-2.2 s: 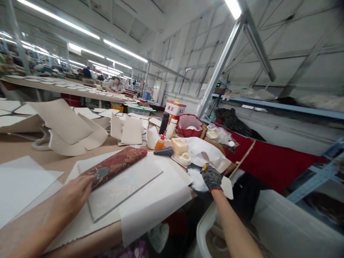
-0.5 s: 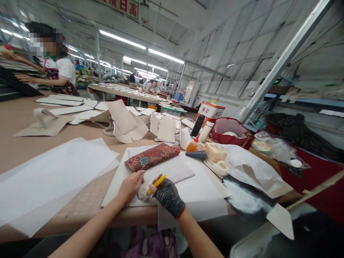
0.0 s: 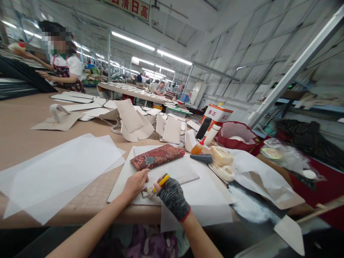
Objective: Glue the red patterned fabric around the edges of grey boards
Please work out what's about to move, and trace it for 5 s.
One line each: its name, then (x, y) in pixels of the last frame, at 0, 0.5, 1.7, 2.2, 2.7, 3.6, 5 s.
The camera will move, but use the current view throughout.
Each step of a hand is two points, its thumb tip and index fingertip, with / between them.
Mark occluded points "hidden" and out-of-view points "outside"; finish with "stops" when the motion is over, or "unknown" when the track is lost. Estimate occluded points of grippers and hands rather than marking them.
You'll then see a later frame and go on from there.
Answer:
yellow-handled glue brush: (159, 184) (177, 176) (239, 167) (240, 176) (240, 189) (213, 171) (157, 188)
red patterned fabric piece: (175, 172) (175, 172) (166, 153) (158, 156) stops
left hand: (147, 175)/(150, 172) (149, 185)/(150, 185) (149, 162)/(150, 157) (155, 175)/(154, 176) (153, 175)/(153, 178) (154, 175)/(153, 177) (147, 171)/(150, 169)
right hand: (158, 181)/(160, 182) (174, 175)/(175, 177) (237, 163)/(239, 166) unknown

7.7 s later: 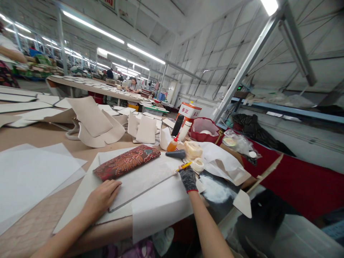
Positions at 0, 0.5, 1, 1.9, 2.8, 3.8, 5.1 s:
yellow-handled glue brush: (183, 167) (162, 178) (129, 193) (136, 192) (212, 163) (155, 185) (159, 183)
red patterned fabric piece: (141, 182) (141, 182) (141, 182) (141, 182) (131, 163) (136, 161) (127, 163)
left hand: (120, 189)/(122, 187) (118, 189)/(121, 188) (111, 185)/(116, 181) (113, 199)/(113, 205) (104, 166)/(104, 167) (115, 164)/(115, 157) (120, 187)/(122, 186)
right hand: (180, 165)/(182, 167) (157, 177)/(159, 178) (122, 196)/(126, 195) (132, 192)/(134, 190) (209, 159)/(210, 161) (155, 172)/(157, 181) (159, 179)/(160, 181)

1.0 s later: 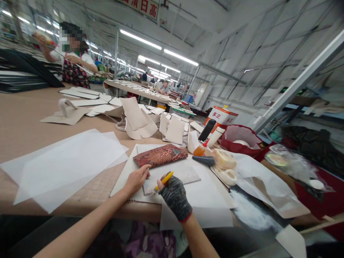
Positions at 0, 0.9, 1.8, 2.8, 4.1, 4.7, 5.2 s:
yellow-handled glue brush: (164, 181) (169, 182) (250, 177) (184, 181) (189, 180) (213, 174) (186, 180)
red patterned fabric piece: (175, 173) (176, 174) (163, 156) (168, 155) (161, 155) stops
left hand: (148, 170)/(151, 168) (150, 182)/(149, 187) (142, 153)/(141, 154) (151, 153)/(151, 148) (155, 174)/(155, 174) (155, 173)/(155, 173) (151, 172)/(153, 170)
right hand: (159, 181)/(161, 182) (166, 181)/(167, 180) (247, 171)/(247, 173) (185, 169)/(187, 178) (190, 176)/(189, 179) (207, 170)/(208, 174) (179, 177)/(180, 180)

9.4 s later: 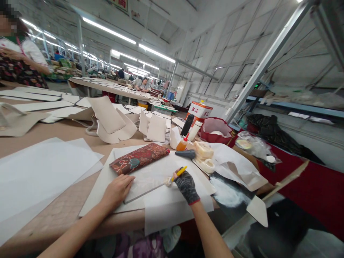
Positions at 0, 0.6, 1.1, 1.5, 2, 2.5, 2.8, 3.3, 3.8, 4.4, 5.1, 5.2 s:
yellow-handled glue brush: (177, 174) (143, 186) (154, 180) (175, 184) (166, 184) (202, 169) (239, 188) (180, 175) (191, 168) (187, 171) (140, 191) (146, 186)
red patterned fabric piece: (150, 178) (150, 178) (150, 178) (151, 175) (144, 157) (144, 157) (140, 158) stops
left hand: (132, 181)/(134, 179) (126, 178)/(131, 174) (128, 188)/(131, 187) (129, 183)/(130, 187) (120, 162)/(122, 160) (119, 161)/(121, 156) (135, 184)/(136, 182) (135, 184)/(134, 186) (135, 184)/(133, 186) (135, 183)/(133, 187) (129, 178)/(132, 176) (128, 177)/(132, 176)
right hand: (172, 172)/(173, 175) (137, 188)/(139, 186) (150, 180)/(152, 182) (171, 179)/(172, 182) (159, 183)/(161, 183) (199, 165)/(200, 168) (232, 181)/(235, 184) (176, 173)/(177, 174) (192, 164)/(192, 166) (180, 169)/(182, 171) (138, 189)/(140, 187) (135, 189)/(138, 188)

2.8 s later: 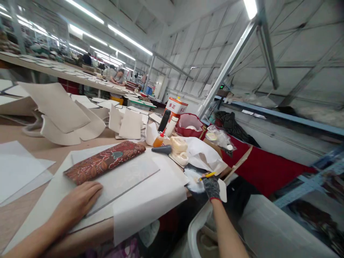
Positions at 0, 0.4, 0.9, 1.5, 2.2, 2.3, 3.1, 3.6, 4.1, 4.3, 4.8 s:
yellow-handled glue brush: (207, 176) (154, 174) (166, 164) (162, 168) (104, 201) (112, 193) (129, 184) (166, 160) (193, 170) (203, 174) (148, 175)
red patterned fabric piece: (123, 181) (123, 181) (123, 181) (123, 181) (123, 181) (123, 181) (123, 181) (127, 177) (112, 156) (109, 159) (107, 161)
left hand: (101, 193)/(103, 190) (99, 193)/(99, 196) (100, 193)/(98, 196) (99, 192)/(97, 198) (90, 187)/(97, 184) (89, 187)/(96, 184) (90, 205)/(93, 204) (91, 195)/(92, 201) (81, 164)/(82, 164) (73, 167)/(75, 164) (97, 192)/(98, 191)
right hand: (202, 171)/(204, 173) (150, 172)/(151, 173) (167, 160)/(168, 162) (154, 167)/(157, 169) (101, 200)/(105, 196) (98, 200)/(102, 199) (123, 184)/(125, 185) (159, 161)/(162, 163) unknown

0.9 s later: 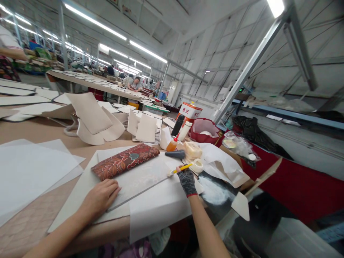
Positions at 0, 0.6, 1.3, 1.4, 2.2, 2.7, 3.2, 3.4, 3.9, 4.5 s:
yellow-handled glue brush: (181, 169) (176, 173) (125, 197) (132, 191) (146, 184) (181, 164) (210, 178) (221, 184) (163, 178) (176, 169)
red patterned fabric piece: (139, 181) (139, 181) (139, 181) (139, 181) (139, 181) (145, 177) (131, 156) (128, 159) stops
left hand: (121, 189)/(119, 192) (120, 189)/(118, 193) (113, 183)/(118, 181) (113, 183)/(117, 181) (112, 199)/(115, 199) (114, 190)/(114, 196) (106, 162)/(107, 162) (100, 163)/(101, 161) (118, 188)/(119, 187) (118, 187)/(118, 187)
right hand: (181, 165)/(182, 167) (169, 171)/(171, 173) (123, 196)/(126, 193) (120, 196)/(123, 195) (141, 184)/(142, 185) (174, 165)/(176, 167) unknown

